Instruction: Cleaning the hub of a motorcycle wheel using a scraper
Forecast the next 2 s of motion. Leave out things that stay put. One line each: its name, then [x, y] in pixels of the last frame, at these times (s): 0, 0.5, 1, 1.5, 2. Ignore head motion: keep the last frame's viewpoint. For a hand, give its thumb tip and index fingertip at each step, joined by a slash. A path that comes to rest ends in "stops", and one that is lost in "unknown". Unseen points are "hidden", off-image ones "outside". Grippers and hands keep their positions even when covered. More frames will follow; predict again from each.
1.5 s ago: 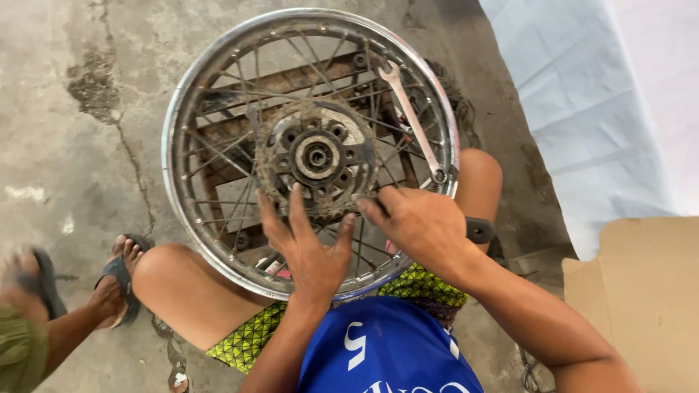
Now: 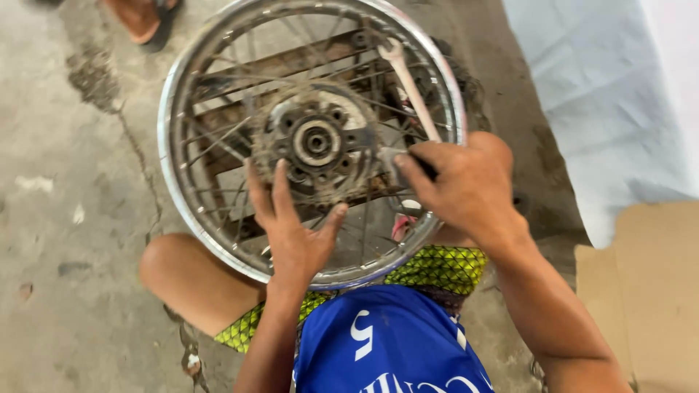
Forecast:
black-handled metal scraper: [435, 175] [418, 164] [419, 177] [422, 162] [405, 198]
left hand: [351, 207]/[283, 158] [334, 200]/[273, 161] [341, 202]/[279, 160] stops
right hand: [402, 164]/[410, 154] [384, 161]/[412, 163] [391, 173]/[417, 174] [385, 161]/[416, 161] [373, 195]/[401, 204]

